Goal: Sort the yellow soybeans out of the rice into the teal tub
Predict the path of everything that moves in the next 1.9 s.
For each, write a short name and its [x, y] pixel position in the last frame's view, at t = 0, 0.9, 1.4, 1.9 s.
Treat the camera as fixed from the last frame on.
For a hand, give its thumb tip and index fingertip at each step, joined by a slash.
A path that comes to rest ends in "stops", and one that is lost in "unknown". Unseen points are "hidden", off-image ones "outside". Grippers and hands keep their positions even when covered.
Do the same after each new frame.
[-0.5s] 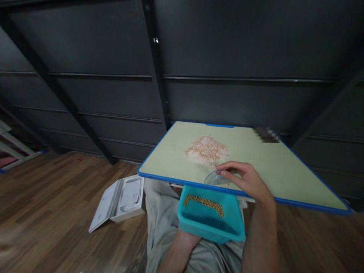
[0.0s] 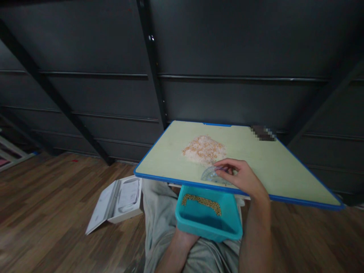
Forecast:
clear plastic protractor: [212, 174] [217, 162] stops
right hand: [217, 172]/[214, 167] [224, 160]/[220, 156] stops

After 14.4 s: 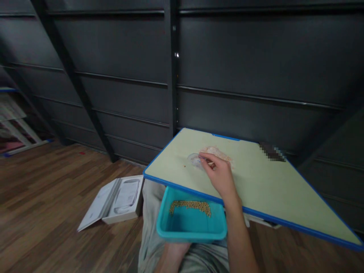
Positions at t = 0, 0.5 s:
clear plastic protractor: [195, 160] [184, 172]
right hand: [202, 160]/[198, 155] [192, 167]/[187, 165]

